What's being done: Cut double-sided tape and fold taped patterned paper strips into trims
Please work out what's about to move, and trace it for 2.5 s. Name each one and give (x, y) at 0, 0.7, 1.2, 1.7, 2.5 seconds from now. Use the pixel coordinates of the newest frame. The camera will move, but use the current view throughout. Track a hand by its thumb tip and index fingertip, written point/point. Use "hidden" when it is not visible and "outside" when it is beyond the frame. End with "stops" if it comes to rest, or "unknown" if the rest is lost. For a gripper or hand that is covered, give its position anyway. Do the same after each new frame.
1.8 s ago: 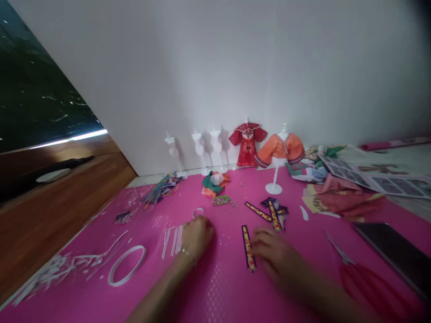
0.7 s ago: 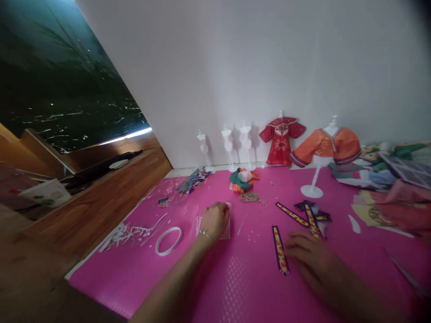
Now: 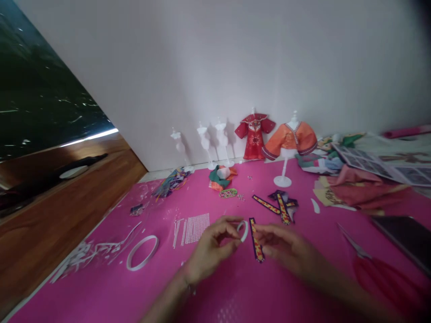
small white double-sided tape roll: (242, 231) (253, 248) (250, 248) (242, 248) (231, 241)
left hand: (240, 240)/(239, 243) (256, 262)/(253, 240) (252, 265)/(249, 247) (249, 258)/(241, 263) (227, 241)/(224, 247)
right hand: (263, 247)/(252, 229) (259, 256)/(256, 244) (263, 249)/(267, 252) (263, 248)/(268, 254) (278, 227)/(272, 221)

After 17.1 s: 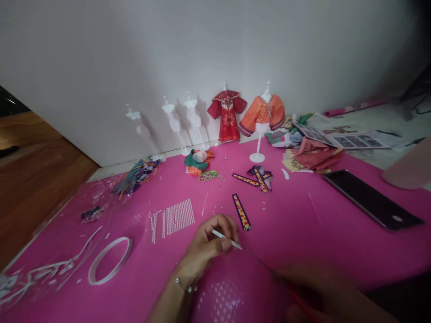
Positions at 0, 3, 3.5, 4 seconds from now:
left hand: (234, 242)/(229, 241) (215, 224)/(221, 229) (213, 223)/(220, 234) (213, 223)/(218, 235)
right hand: (289, 315)/(276, 302) (294, 301)/(271, 285) (287, 294)/(266, 291) (281, 295)/(264, 291)

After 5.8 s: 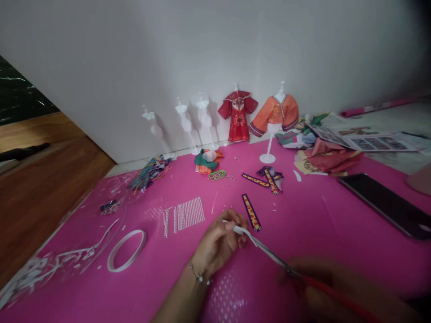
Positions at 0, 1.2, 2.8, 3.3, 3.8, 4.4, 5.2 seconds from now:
red-handled scissors: (296, 275) hidden (304, 280) (304, 284) (307, 284) (301, 278) (300, 279)
left hand: (235, 224)/(238, 225) (249, 239)/(245, 240) (253, 243)/(247, 244) (253, 241)/(246, 243) (244, 236)/(240, 238) stops

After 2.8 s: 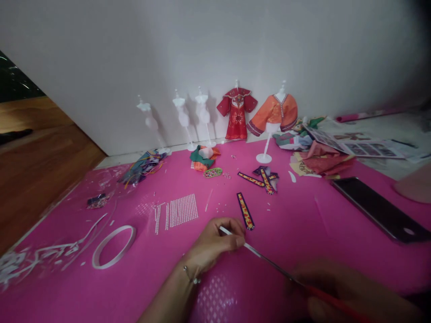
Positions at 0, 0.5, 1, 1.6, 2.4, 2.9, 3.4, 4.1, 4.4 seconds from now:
red-handled scissors: (295, 281) (295, 285) (297, 284) (292, 278) (291, 279) (290, 277) (287, 274) (295, 278) (298, 281)
left hand: (246, 242)/(240, 243) (246, 241)/(238, 242) (238, 235)/(233, 237) (240, 237)/(235, 239) (240, 236)/(236, 238) (237, 234)/(235, 235) (239, 234)/(235, 235) (246, 242)/(242, 244) (248, 246)/(247, 247)
right hand: (300, 304)/(286, 305) (298, 310)/(287, 308) (307, 312)/(289, 293) (300, 308)/(277, 285) (292, 303)/(274, 293) (295, 289)/(271, 290) (286, 284)/(269, 284) (287, 288)/(273, 293) (298, 299)/(285, 305)

